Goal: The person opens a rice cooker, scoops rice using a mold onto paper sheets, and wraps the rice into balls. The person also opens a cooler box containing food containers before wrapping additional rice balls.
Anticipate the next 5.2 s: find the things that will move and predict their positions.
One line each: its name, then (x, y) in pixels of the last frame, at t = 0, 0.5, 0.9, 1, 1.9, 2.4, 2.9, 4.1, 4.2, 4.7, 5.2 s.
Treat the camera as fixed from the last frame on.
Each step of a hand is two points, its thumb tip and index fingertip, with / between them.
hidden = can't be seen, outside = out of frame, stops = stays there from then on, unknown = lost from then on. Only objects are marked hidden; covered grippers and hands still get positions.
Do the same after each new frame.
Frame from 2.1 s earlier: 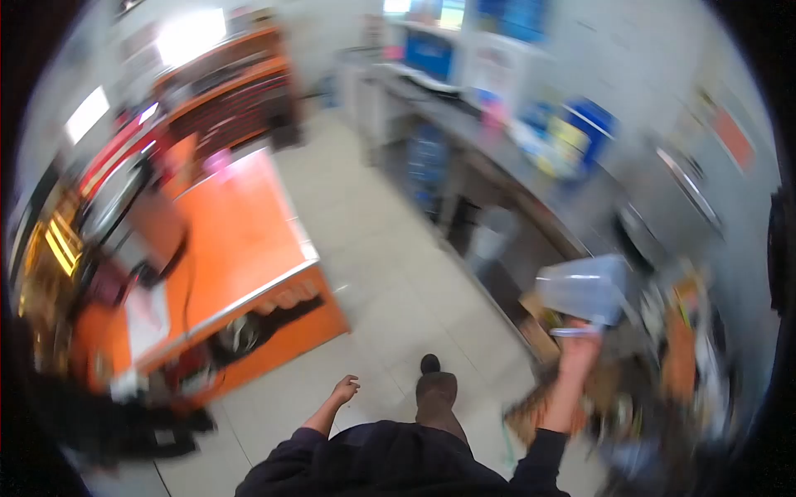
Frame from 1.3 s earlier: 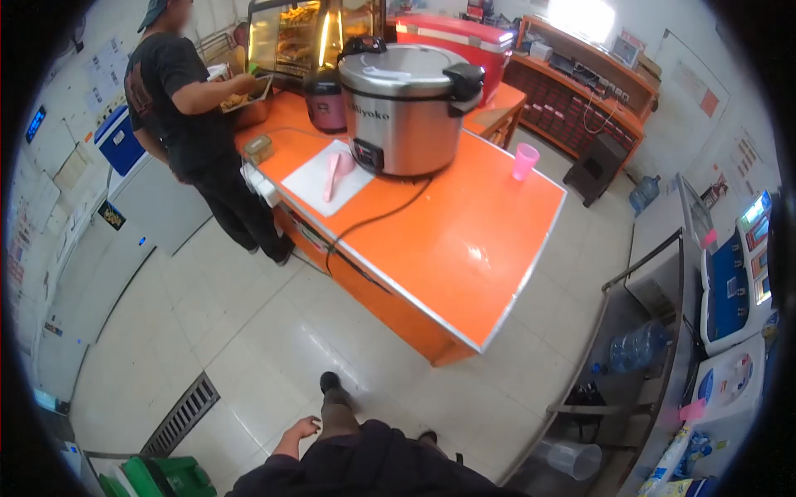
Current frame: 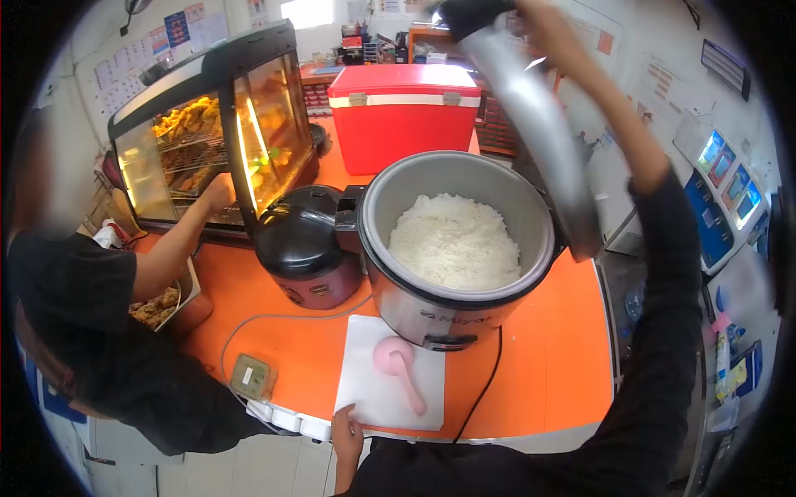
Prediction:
round rice cooker lid: (529, 130) (642, 162) (628, 148) stops
large silver rice cooker: (450, 255) (450, 255) (450, 255) (450, 255) (450, 255) (450, 255) (450, 255) (450, 255) (450, 255) (450, 255) (448, 222)
black power cord with plug: (473, 410) (473, 410) (473, 410) (473, 410) (431, 455) (456, 473) (539, 416) (486, 381) stops
pink rice mold scoop: (398, 368) (398, 368) (398, 368) (398, 368) (398, 368) (398, 368) (398, 368) (398, 368) (395, 373) (513, 356) (573, 269)
left hand: (356, 417)/(351, 404) (363, 405)/(347, 387) (363, 447)/(360, 434) (349, 472)/(345, 460) (319, 440)/(312, 440) outside (369, 389)/(357, 374) (369, 389)/(354, 366) (367, 375)/(353, 352) (458, 255)/(444, 223) (341, 162)/(335, 158)
right hand: (509, 28)/(503, 14) (676, 172)/(677, 166) (609, 348)/(607, 332) (481, 454)/(475, 451) outside outside (565, 328)/(565, 329) (403, 388)/(415, 376) (407, 391)/(417, 379) (502, 372)/(508, 369) (550, 272)/(550, 257)

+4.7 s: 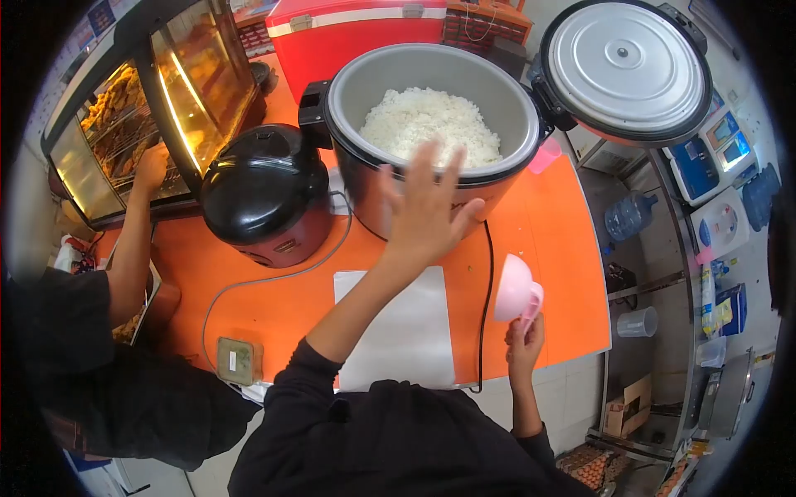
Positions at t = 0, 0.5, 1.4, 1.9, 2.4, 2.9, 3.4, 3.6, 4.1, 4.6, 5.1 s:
large silver rice cooker: (430, 139) (429, 149) (427, 149) (438, 164) stops
pink rice mold scoop: (519, 294) (575, 197) (558, 140) (613, 231) (444, 99) (409, 164) (457, 166) (441, 159) (405, 181) (415, 183) (505, 154)
left hand: (459, 194)/(438, 154) (291, 96)/(284, 93) (298, 106)/(300, 95) (292, 107)/(296, 95) (294, 111)/(298, 97) (295, 110)/(305, 95) (294, 110)/(306, 95) (294, 109)/(307, 95) (294, 109)/(306, 95) (292, 112)/(303, 96) (355, 322)/(346, 306)
right hand: (514, 317)/(519, 313) (556, 202)/(552, 184) (570, 122)/(562, 105) (606, 237)/(627, 224) (436, 74)/(443, 77) (410, 142)/(410, 146) (443, 133)/(461, 148) (435, 125)/(449, 140) (418, 157)/(410, 163) (417, 132)/(424, 155) (509, 151)/(510, 175)

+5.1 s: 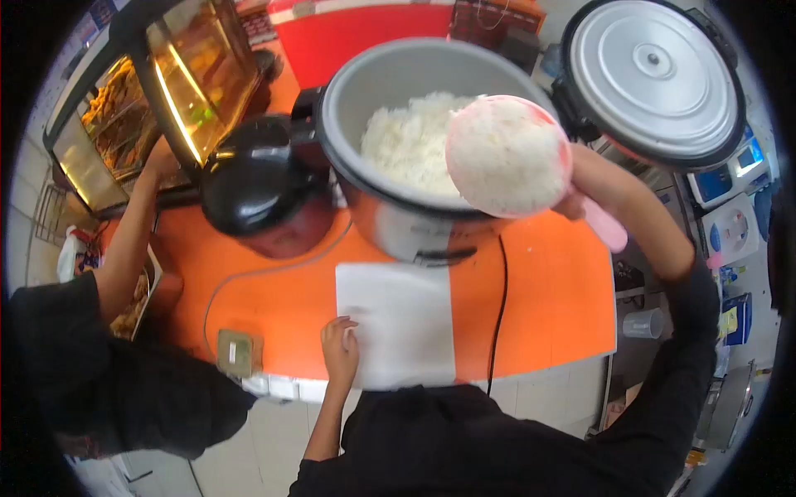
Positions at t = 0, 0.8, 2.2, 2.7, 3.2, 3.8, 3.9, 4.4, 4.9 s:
pink rice mold scoop: (516, 162) (401, 325) (433, 155) stops
white paper rice wrapper: hidden (390, 327) (394, 345) (393, 333) (390, 333) (392, 347) (393, 349) (394, 341) (394, 332)
left hand: (355, 326)/(346, 309) (382, 368)/(344, 323) (350, 378)/(357, 369) (345, 338)/(342, 342) (408, 383)/(388, 349) (394, 376)/(385, 354) (381, 379)/(374, 362) (366, 346)/(367, 338) (374, 324)/(393, 308)
right hand: (521, 165)/(520, 192) (394, 349)/(408, 336) (410, 394)/(405, 390) (438, 342)/(444, 346) (389, 296)/(388, 274) (387, 368)/(381, 349) (385, 372)/(381, 349) (418, 357)/(424, 337) (421, 325)/(418, 309)

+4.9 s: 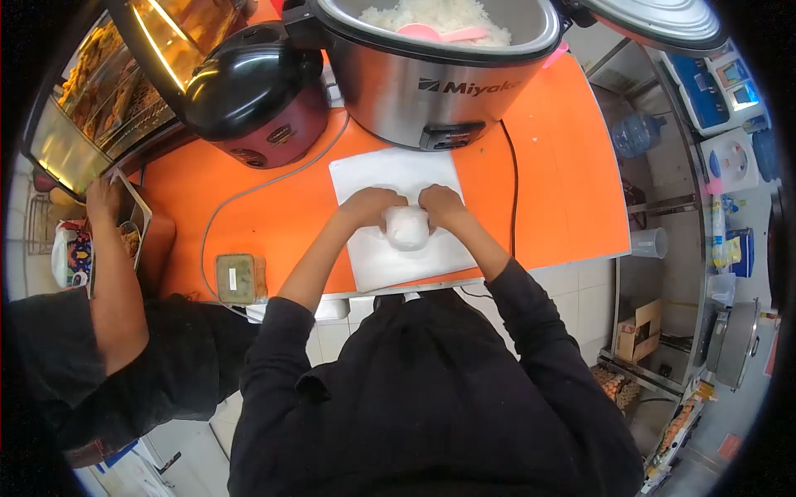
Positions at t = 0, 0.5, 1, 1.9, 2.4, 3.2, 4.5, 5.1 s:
pink rice mold scoop: (430, 34) (430, 34) (430, 34) (422, 38) (422, 64) outside (433, 31) (402, 71)
white paper rice wrapper: (405, 226) (406, 219) (433, 199) (552, 213) stops
left hand: (384, 219)/(402, 198) (392, 231)/(381, 200) (433, 209)/(417, 186) (368, 218)/(352, 197) (331, 157)/(311, 140) outside outside outside
right hand: (433, 215)/(429, 199) (426, 230)/(432, 202) (441, 201)/(449, 173) (478, 9)/(471, 1) (442, 37)/(440, 29) outside (430, 5)/(449, 16) (408, 32)/(417, 48)

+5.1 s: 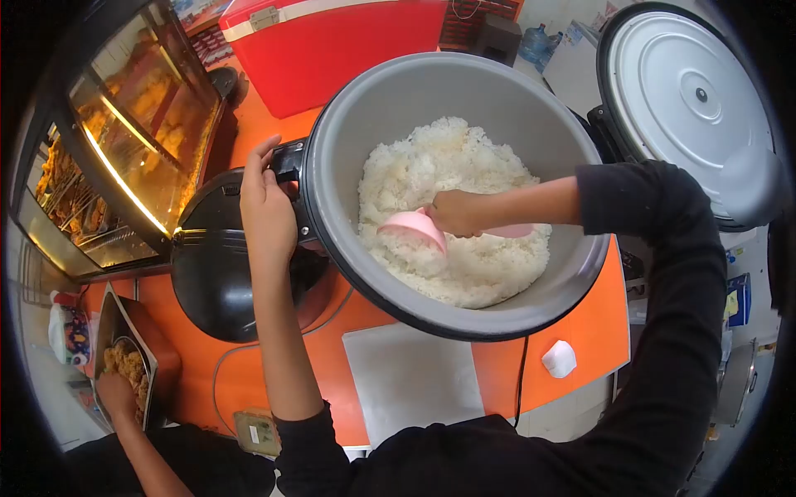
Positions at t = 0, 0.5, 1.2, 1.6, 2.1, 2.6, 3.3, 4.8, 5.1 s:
pink rice mold scoop: (418, 232) (444, 277) (609, 303) (434, 394) (418, 393) (466, 380) (542, 479) (466, 344) (466, 344)
left hand: (264, 164)/(277, 136) (264, 162)/(278, 139) (356, 395)/(358, 388) (412, 420)/(371, 395) (417, 424)/(371, 396) (416, 413)/(405, 409) (387, 434)/(385, 422) (377, 433)/(379, 431) (369, 410)/(358, 404)
right hand: (433, 208)/(441, 224) (463, 229)/(477, 256) (601, 233)/(605, 259) (445, 377)/(441, 395) (424, 402)/(432, 384) (466, 383)/(477, 368) (535, 425)/(562, 411) (478, 415)/(479, 415) (469, 389)/(473, 387)

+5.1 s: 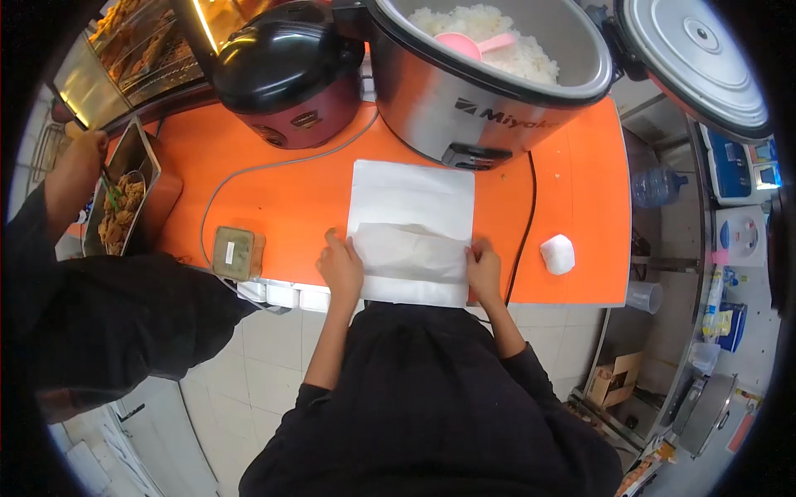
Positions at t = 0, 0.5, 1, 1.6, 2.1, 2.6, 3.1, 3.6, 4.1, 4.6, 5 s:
white paper rice wrapper: (410, 242) (408, 235) (407, 252) (409, 259) (415, 247) (418, 239) (421, 221) (451, 224) hidden hidden hidden
left hand: (356, 240)/(347, 233) (443, 288)/(416, 244) (440, 281)/(414, 241) (380, 270)/(384, 250) (388, 236)/(397, 219) (397, 240)/(402, 209) (425, 245)/(404, 200) (430, 238)/(388, 222) (355, 397)/(332, 387) (305, 473)/(298, 467) (203, 461)/(199, 457)
right hand: (464, 247)/(468, 246) (418, 211)/(413, 184) (420, 246)/(416, 238) (420, 290)/(437, 263) (445, 244)/(451, 221) (439, 251)/(444, 228) (430, 219)/(434, 205) (449, 233)/(444, 218) (425, 253)/(445, 230) (248, 469)/(240, 473) (149, 428)/(145, 428)

